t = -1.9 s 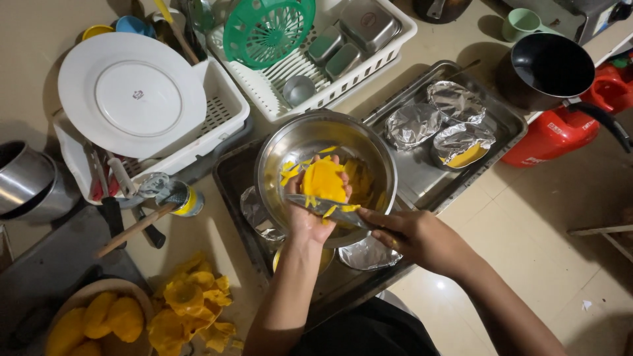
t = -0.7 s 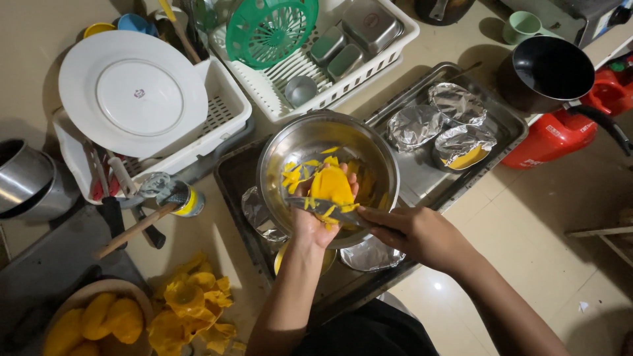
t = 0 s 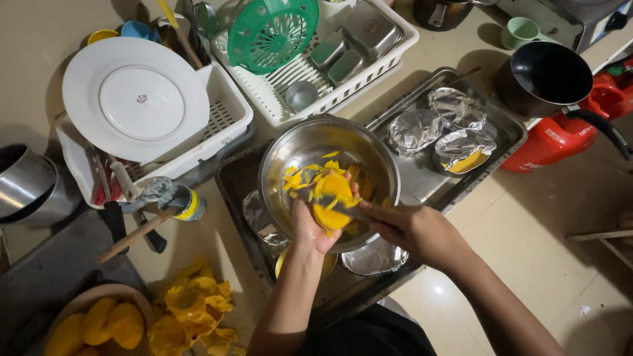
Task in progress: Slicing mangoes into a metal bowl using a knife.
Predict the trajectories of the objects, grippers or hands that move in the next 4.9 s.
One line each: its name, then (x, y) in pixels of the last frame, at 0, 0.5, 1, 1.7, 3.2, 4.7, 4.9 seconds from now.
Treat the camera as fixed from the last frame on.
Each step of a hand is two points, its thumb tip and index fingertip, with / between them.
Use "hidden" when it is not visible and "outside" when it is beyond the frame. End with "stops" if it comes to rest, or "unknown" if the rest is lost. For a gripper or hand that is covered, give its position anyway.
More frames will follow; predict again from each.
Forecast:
peeled mango: (333, 201) (335, 206) (334, 207) (319, 198) (335, 187) (330, 185) (329, 186)
black-handled kitchen knife: (351, 208) (353, 205) (357, 187) (414, 232) (362, 208) (349, 220) (349, 218)
left hand: (314, 182)/(332, 171) (318, 183)/(339, 172) (317, 187)/(335, 181) (302, 177)/(323, 172) (319, 167)/(336, 172) (308, 170)/(328, 172) (310, 169)/(330, 171)
right hand: (374, 231)/(361, 206) (373, 227)/(362, 202) (374, 209)/(368, 183) (427, 244)/(420, 241) (379, 228)/(378, 204) (377, 236)/(376, 215) (378, 235)/(376, 215)

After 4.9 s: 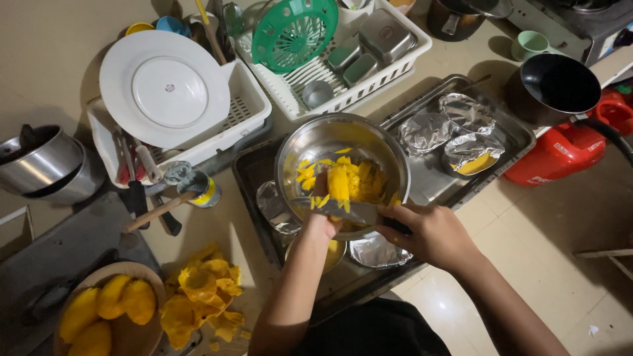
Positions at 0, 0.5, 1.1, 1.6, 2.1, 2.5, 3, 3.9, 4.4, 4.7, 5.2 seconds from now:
peeled mango: (339, 186) (344, 188) (348, 199) (349, 203) (348, 214) (345, 207) (342, 190) stops
black-handled kitchen knife: (357, 213) (361, 210) (365, 203) (369, 200) (370, 199) (387, 183) (361, 215) (363, 217) (361, 216) (363, 211) (361, 217)
left hand: (321, 168)/(340, 172) (323, 171)/(343, 176) (333, 173)/(350, 180) (334, 182)/(350, 184) (333, 178)/(349, 179) (331, 179)/(351, 187) (325, 168)/(348, 173) (327, 164)/(349, 170) stops
right hand: (383, 230)/(383, 211) (385, 229)/(385, 208) (386, 224)/(389, 204) (387, 220)/(390, 200) (384, 218)/(388, 200) (397, 196)/(398, 191) (388, 235)/(389, 214) (394, 237)/(393, 216) (390, 232)/(389, 213) (388, 229)/(385, 209) (387, 234)/(388, 214)

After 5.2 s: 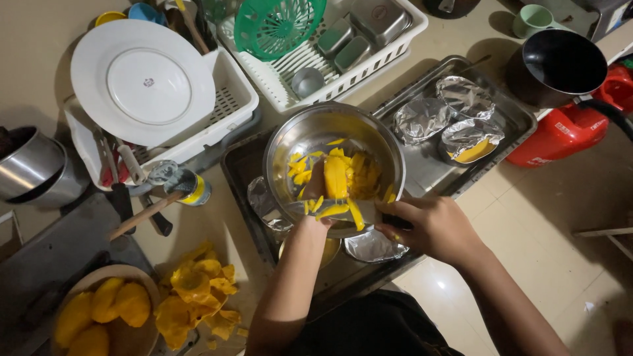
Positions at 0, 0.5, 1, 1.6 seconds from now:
black-handled kitchen knife: (354, 212) (354, 208) (354, 206) (356, 196)
right hand: (382, 229)/(382, 208) (382, 225)/(382, 205) (379, 222)/(377, 202) (376, 212)/(377, 194)

